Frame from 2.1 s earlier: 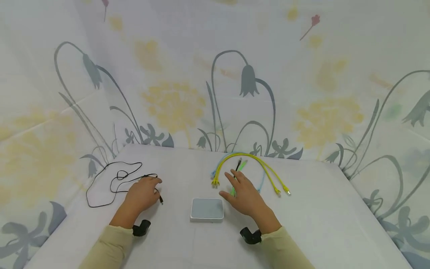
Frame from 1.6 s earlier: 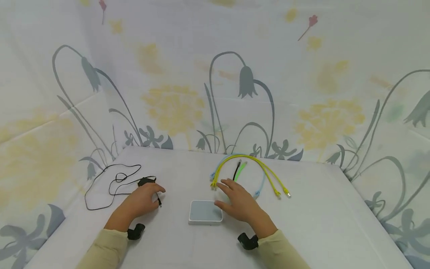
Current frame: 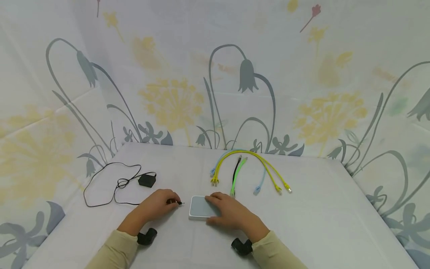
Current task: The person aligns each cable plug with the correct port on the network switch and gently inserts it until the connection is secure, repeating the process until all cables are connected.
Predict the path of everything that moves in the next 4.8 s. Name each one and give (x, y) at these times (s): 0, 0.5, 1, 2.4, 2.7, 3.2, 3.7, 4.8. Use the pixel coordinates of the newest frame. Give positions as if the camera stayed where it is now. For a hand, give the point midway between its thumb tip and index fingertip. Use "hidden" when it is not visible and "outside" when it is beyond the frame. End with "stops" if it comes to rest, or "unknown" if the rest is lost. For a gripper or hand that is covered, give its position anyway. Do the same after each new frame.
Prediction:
left hand: (181, 203) (187, 205) stops

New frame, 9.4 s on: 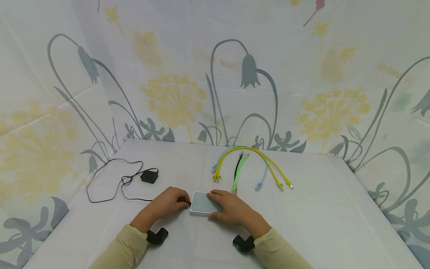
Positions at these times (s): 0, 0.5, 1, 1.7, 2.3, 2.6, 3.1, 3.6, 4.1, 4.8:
white and grey network switch: (206, 203) (206, 203) (206, 203) (206, 202) (204, 203) (203, 203) (200, 203) (197, 203) (194, 202) (191, 196)
left hand: (192, 203) (192, 203) (192, 201) (198, 204) (196, 200) (194, 198) (192, 195) (199, 197) (200, 201) (198, 198)

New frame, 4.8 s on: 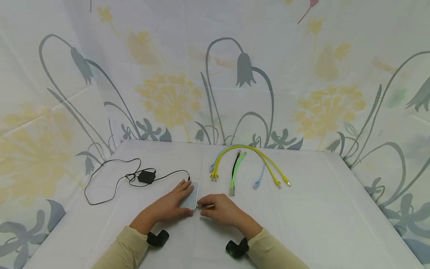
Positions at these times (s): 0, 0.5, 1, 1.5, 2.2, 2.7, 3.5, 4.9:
right hand: (201, 207) (206, 202) (216, 191) (224, 186) (231, 183) (232, 183) (232, 185) (224, 185)

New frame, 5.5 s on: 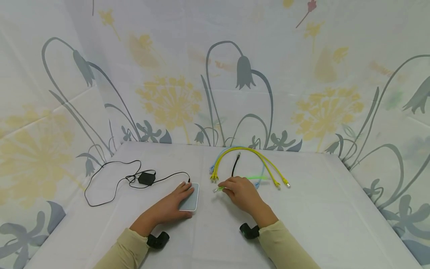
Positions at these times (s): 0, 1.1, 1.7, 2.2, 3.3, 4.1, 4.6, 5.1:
green ethernet cable: (243, 179) (240, 191) (241, 197) (238, 202) (235, 211) stops
right hand: (222, 188) (220, 193) (219, 197) (216, 201) (212, 206) (211, 206) stops

